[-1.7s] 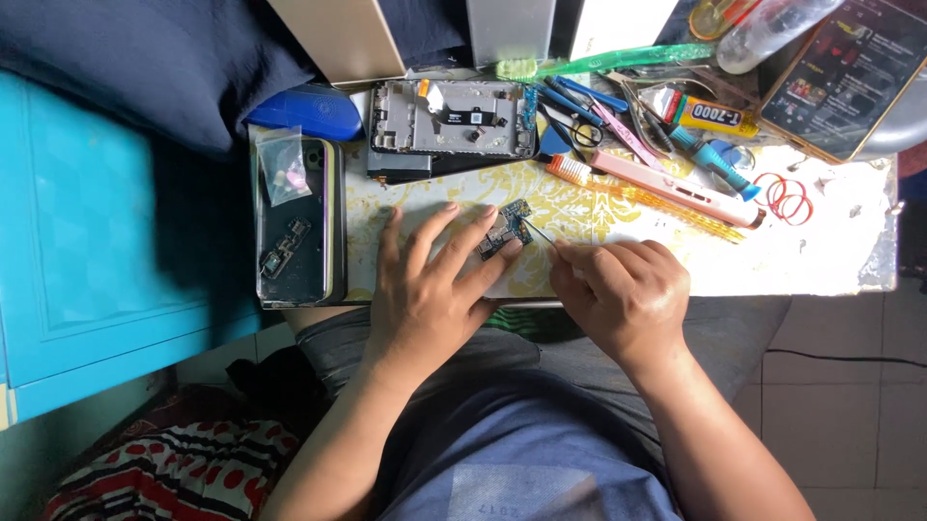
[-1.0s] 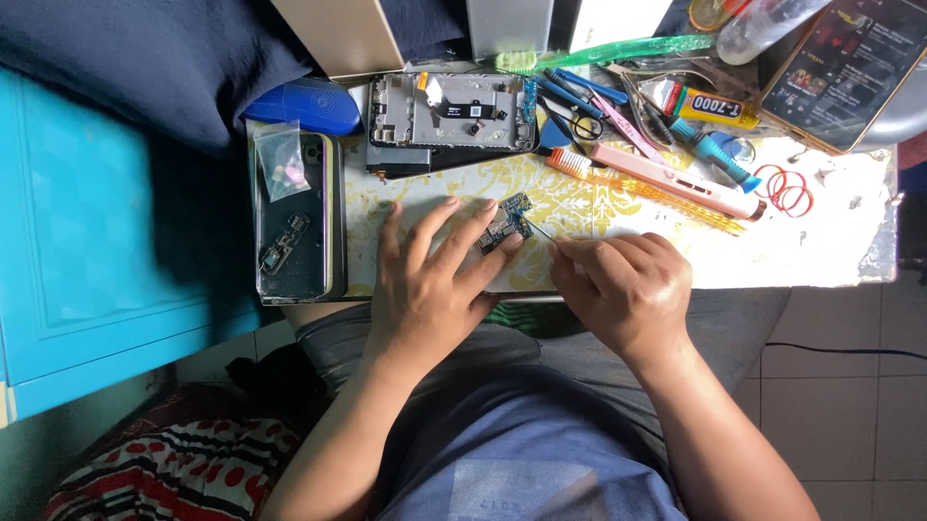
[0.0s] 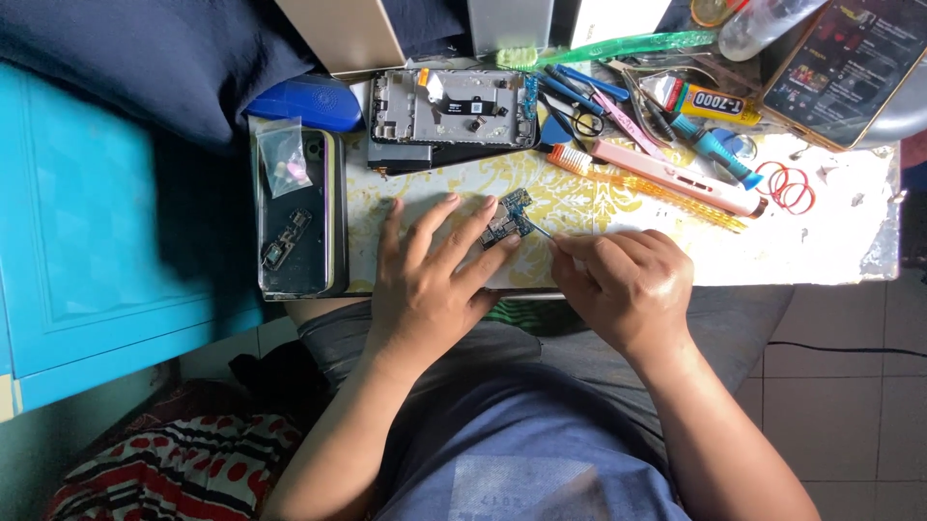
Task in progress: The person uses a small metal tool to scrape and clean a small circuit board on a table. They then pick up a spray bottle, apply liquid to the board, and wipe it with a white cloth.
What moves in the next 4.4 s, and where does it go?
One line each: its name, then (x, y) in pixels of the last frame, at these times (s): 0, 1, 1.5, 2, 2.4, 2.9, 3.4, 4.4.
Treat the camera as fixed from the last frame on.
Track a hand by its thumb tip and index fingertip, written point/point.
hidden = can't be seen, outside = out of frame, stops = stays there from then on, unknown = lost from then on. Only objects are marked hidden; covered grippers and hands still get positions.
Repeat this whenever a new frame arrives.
thin metal scraping tool: (546, 234) (557, 241) (566, 224) (561, 223) (556, 220) (558, 221) (561, 227) (565, 220)
left hand: (492, 278)/(514, 241) (499, 284)/(518, 247) (502, 287)/(519, 243) (499, 287)/(528, 238) stops
right hand: (562, 246)/(570, 252) (566, 248)/(576, 244) (582, 239)/(592, 232) (576, 237)/(584, 229) (578, 239)/(578, 230) (580, 238)/(579, 229) (579, 240)/(583, 233) (581, 237)/(592, 226)

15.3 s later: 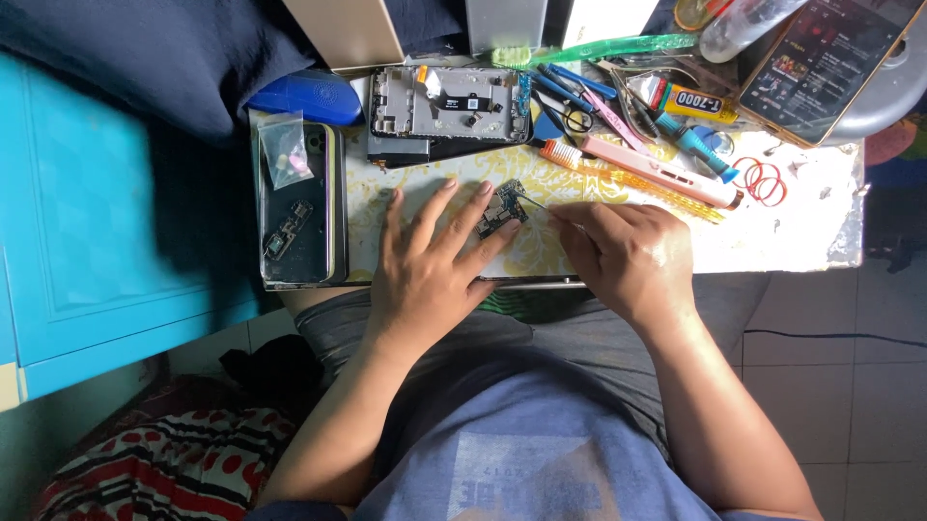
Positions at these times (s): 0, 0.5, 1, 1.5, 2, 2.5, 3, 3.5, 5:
thin metal scraping tool: (543, 207) (543, 214) (544, 212) (545, 220) (543, 215) (545, 218) (469, 338) (388, 405) (433, 320)
left hand: (499, 274)/(524, 224) (501, 273)/(525, 222) (500, 271)/(525, 222) (502, 269)/(524, 223) (502, 270)/(523, 222) (497, 273)/(522, 221) (484, 363)/(515, 317) (392, 406)/(433, 394) (432, 321)/(444, 308)
right hand: (564, 223)/(565, 213) (563, 226)/(562, 217) (567, 227)/(566, 217) (563, 232)/(566, 223) (564, 228)/(568, 221) (561, 229)/(567, 220) (494, 349)/(493, 348) (475, 385)/(450, 386) outside

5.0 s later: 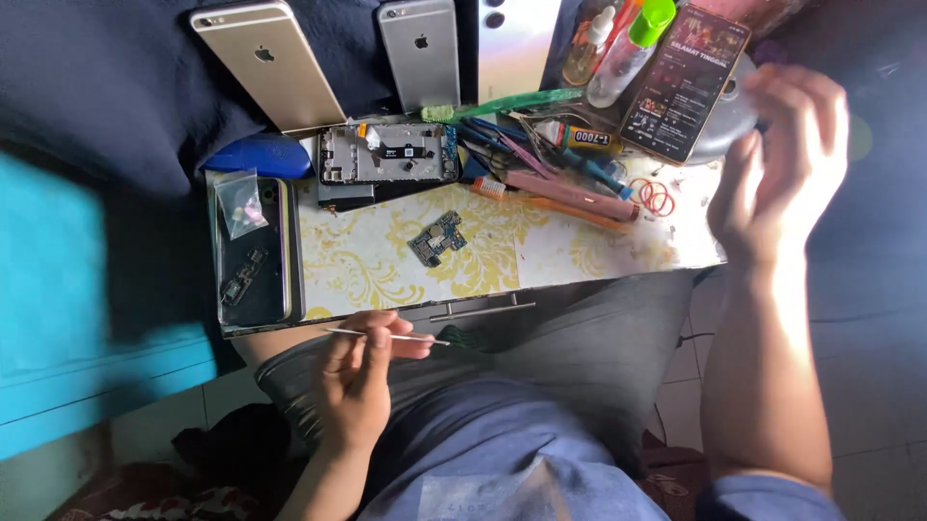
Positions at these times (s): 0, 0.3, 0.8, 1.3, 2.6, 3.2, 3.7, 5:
thin metal scraping tool: (384, 336) (432, 350) (417, 362) (411, 346) (470, 228) (468, 229) (467, 229) (472, 235)
left hand: (382, 336)/(393, 324) (441, 352)/(454, 341) (420, 360)/(436, 360) (422, 346)/(436, 338) (472, 302)/(445, 248) stops
right hand: (756, 133)/(743, 87) (485, 367)/(494, 344) (477, 382)/(496, 387) (454, 372)/(444, 357) (487, 239)/(484, 232) stops

